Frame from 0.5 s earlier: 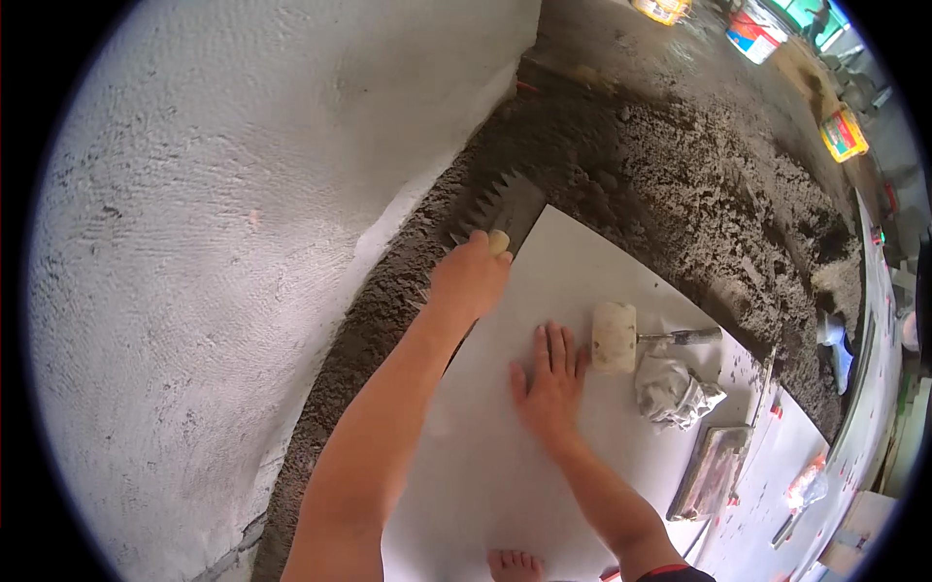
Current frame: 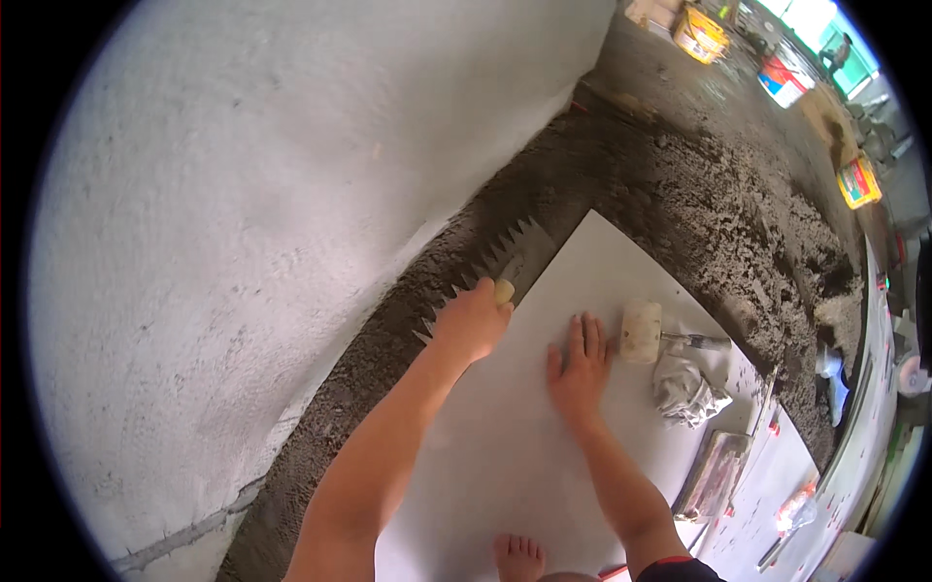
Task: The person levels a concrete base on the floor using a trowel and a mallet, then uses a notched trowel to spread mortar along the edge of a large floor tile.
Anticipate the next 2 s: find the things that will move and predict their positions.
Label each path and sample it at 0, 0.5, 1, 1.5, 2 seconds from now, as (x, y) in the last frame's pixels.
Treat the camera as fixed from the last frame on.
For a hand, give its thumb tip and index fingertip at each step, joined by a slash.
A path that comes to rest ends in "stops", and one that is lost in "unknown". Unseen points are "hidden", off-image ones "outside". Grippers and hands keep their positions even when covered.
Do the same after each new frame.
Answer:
notched steel trowel: (492, 285) (417, 386) (336, 482) (294, 541) (273, 570)
left hand: (508, 307)/(485, 297) (415, 419)/(407, 401) (336, 511)/(331, 491) (293, 563)/(291, 548) outside/(264, 575)
right hand: (557, 349)/(580, 321) (561, 344)/(579, 318) (569, 343)/(582, 318) (570, 399)/(582, 374) (569, 391)/(570, 368)

